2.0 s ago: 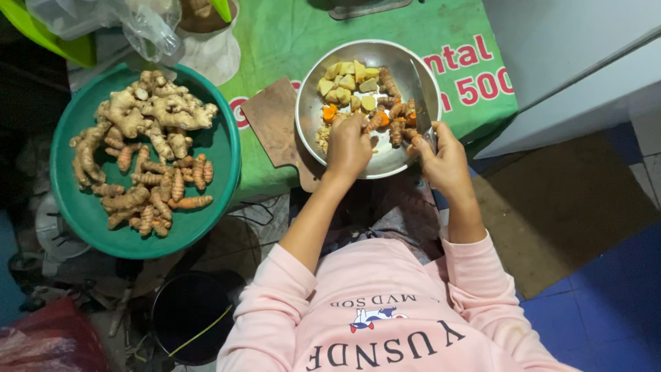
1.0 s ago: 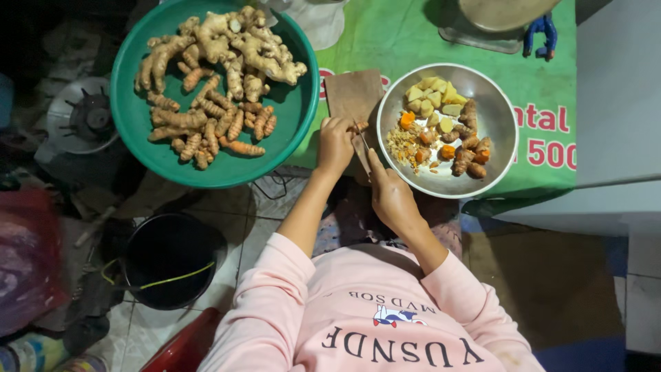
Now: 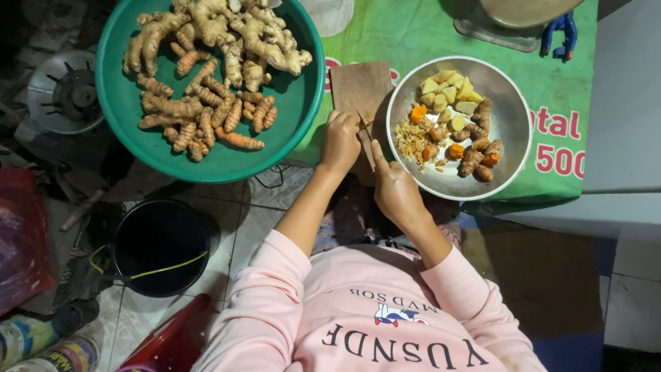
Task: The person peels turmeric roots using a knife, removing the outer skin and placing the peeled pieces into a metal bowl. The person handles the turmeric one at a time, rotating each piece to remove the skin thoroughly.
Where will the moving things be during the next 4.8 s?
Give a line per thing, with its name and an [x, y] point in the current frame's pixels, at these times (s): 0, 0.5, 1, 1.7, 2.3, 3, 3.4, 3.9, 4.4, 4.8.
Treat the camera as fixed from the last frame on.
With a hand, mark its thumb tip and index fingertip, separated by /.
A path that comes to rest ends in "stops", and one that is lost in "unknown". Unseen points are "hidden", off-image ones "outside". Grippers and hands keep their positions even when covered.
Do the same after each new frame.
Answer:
kitchen knife: [367, 134] [365, 134] [359, 123] [369, 139] [386, 134] [427, 131] [500, 165] [529, 152] [513, 125] [498, 126]
metal bowl: [459, 127] [459, 127] [459, 127] [459, 127] [459, 127] [459, 127] [459, 127] [476, 130] [478, 113] [472, 122]
small turmeric root: [364, 122] [362, 124] [364, 122] [367, 127] [371, 132] [378, 125] [433, 135] hidden hidden hidden
left hand: [353, 128]/[358, 123] [353, 129]/[357, 126] [354, 128]/[358, 125] [354, 128]/[357, 122] [367, 136]/[372, 117] [390, 131]/[383, 113] [438, 146]/[432, 143] [385, 158]/[390, 149] [456, 182]/[456, 149] [450, 177]/[448, 150]
right hand: [385, 175]/[376, 140] [381, 173]/[373, 138] [366, 164]/[367, 128] [385, 183]/[377, 147] [390, 173]/[395, 148] [421, 167]/[425, 146] [482, 163]/[485, 160] [504, 172]/[511, 167] [490, 157]/[495, 157] [481, 157]/[486, 151]

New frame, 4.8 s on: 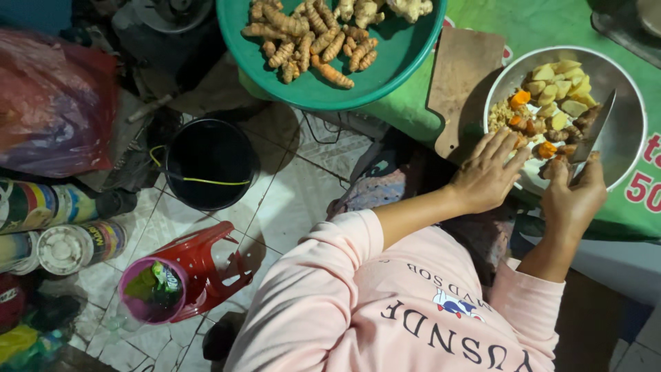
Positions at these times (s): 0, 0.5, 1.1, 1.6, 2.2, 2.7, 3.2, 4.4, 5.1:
kitchen knife: [592, 134] [593, 152] [554, 142] [559, 119] [461, 124] [462, 111] [454, 119] [449, 114] [446, 108]
metal bowl: [565, 122] [547, 134] [563, 130] stops
thick cut-ended turmeric root: [558, 163] [558, 163] [553, 174] [500, 117] [447, 98] [448, 100] [455, 100] stops
left hand: [518, 176]/[527, 147] [504, 176]/[512, 159] [510, 182]/[516, 162] [489, 129]/[494, 111] [437, 104]/[437, 91] [435, 107]/[440, 94] [436, 106]/[444, 96] [436, 108]/[439, 100] [435, 108]/[438, 100]
right hand: [558, 163]/[567, 158] [561, 177]/[582, 176] [525, 169]/[556, 168] [529, 148]/[529, 143] [451, 156]/[460, 141] [456, 163]/[472, 130] [448, 165]/[457, 130] [446, 161]/[455, 126] [445, 153]/[451, 114]

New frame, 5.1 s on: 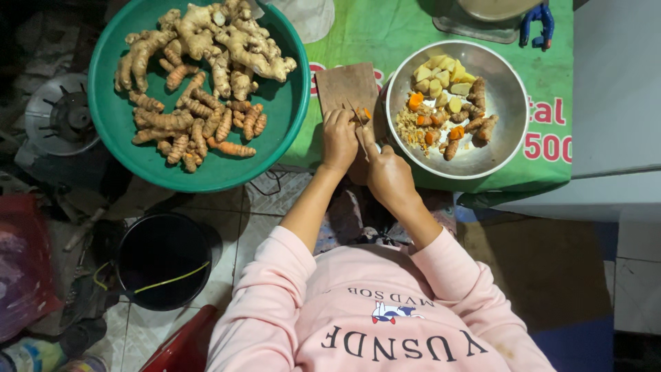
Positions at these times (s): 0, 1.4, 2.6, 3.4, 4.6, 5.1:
kitchen knife: [359, 122] [360, 119] [503, 128] [494, 135] [504, 143] [517, 145]
metal bowl: [456, 110] [456, 110] [458, 114] [454, 114] [442, 118] [440, 121]
thick cut-ended turmeric root: [362, 116] [362, 114] [400, 121] [430, 125] hidden hidden
left hand: [353, 123]/[353, 117] [355, 121]/[353, 115] [394, 132]/[398, 114] [443, 155]/[445, 146] [445, 143]/[455, 130] [450, 141]/[451, 133]
right hand: [376, 160]/[365, 126] [378, 163]/[368, 129] [482, 161]/[492, 148] [478, 167]/[485, 155] [489, 171]/[496, 160] [499, 176]/[506, 166]

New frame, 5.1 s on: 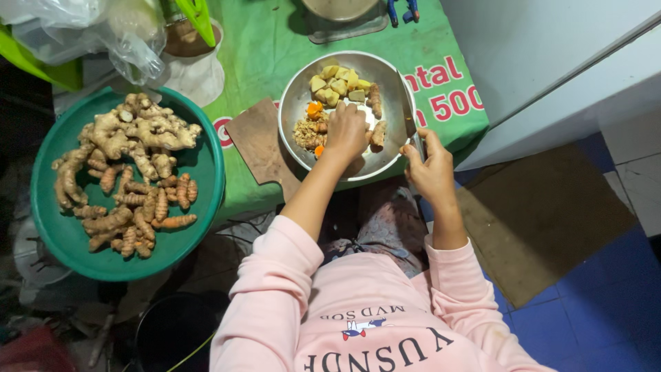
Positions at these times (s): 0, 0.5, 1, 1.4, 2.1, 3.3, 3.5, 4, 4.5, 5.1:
kitchen knife: [408, 112] [410, 123] [388, 116] [293, 170] [277, 164] [269, 174] [270, 175] [259, 168] [266, 169] [312, 118]
metal bowl: [347, 116] [346, 118] [347, 117] [332, 115] stops
long knobby turmeric root: [375, 100] [374, 97] [333, 105] [261, 162] [254, 170] [254, 170] [254, 169] [250, 170] [254, 170] [296, 151]
left hand: [364, 129]/[362, 122] [385, 114]/[380, 109] [332, 114]/[328, 103] [272, 161]/[264, 151] [267, 172]/[262, 165] [265, 175]/[264, 172] [265, 177]/[264, 173] [264, 177]/[265, 174] [265, 177]/[263, 172] [309, 161]/[305, 148]
right hand: [406, 146]/[409, 134] [405, 151]/[410, 136] [392, 150]/[392, 136] [313, 197]/[310, 183] [314, 197]/[292, 174] [311, 197]/[281, 179] [310, 197]/[280, 178] [301, 189]/[271, 171] [297, 189]/[278, 165] [311, 155]/[314, 149]

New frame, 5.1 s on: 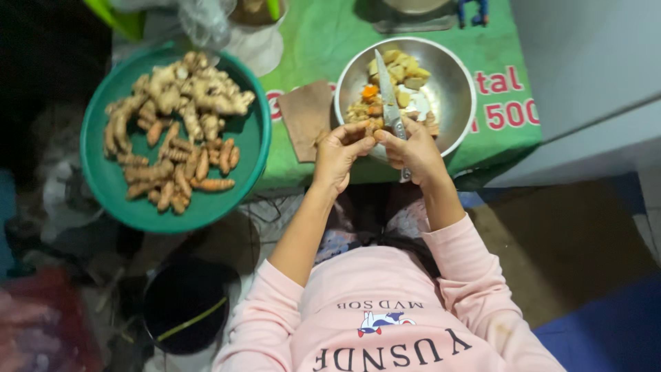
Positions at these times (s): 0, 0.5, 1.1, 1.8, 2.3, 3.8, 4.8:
kitchen knife: [388, 95] [413, 98] [431, 94] [416, 119] [415, 119] [392, 150] [393, 152]
long knobby turmeric root: [369, 127] [391, 130] [398, 125] hidden hidden hidden hidden
left hand: [370, 140]/[367, 125] [388, 141]/[384, 128] [393, 131]/[395, 117] [334, 138]/[340, 113] [327, 130]/[329, 104] [328, 125]/[331, 102] [332, 120]/[332, 101]
right hand: [379, 134]/[381, 128] [398, 127]/[397, 126] [409, 127]/[407, 122] [419, 152]/[428, 142] [415, 152]/[426, 143] [405, 173]/[416, 170] [398, 178]/[409, 173]

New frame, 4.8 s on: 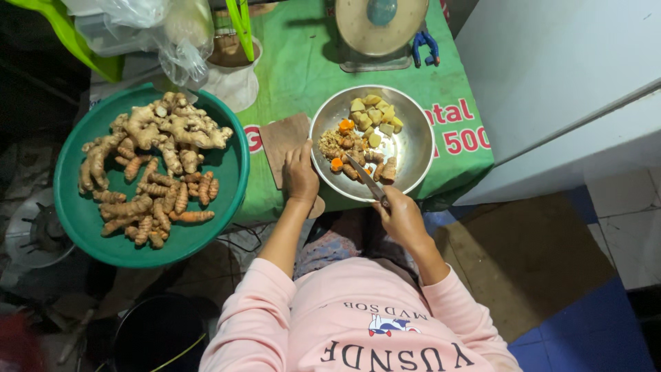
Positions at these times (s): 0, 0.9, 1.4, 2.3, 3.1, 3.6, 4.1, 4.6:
kitchen knife: [367, 181] [396, 180] [395, 184] [393, 151] [372, 158] [371, 157] [369, 157] [382, 175]
short turmeric piece: hidden hidden [297, 153] [371, 154] [364, 156] [363, 156] [363, 159] [369, 170]
left hand: [311, 156]/[309, 140] [304, 153]/[305, 139] [308, 148]/[300, 140] [370, 158]/[371, 148] [364, 159]/[367, 143] [365, 161]/[369, 146] [364, 162]/[366, 153] [369, 175]/[370, 169]
right hand: [374, 204]/[382, 199] [394, 204]/[398, 192] [389, 207]/[395, 197] [392, 175]/[395, 159] [382, 180]/[381, 157] [382, 181]/[380, 157] [379, 178]/[377, 160] [385, 184]/[380, 173]

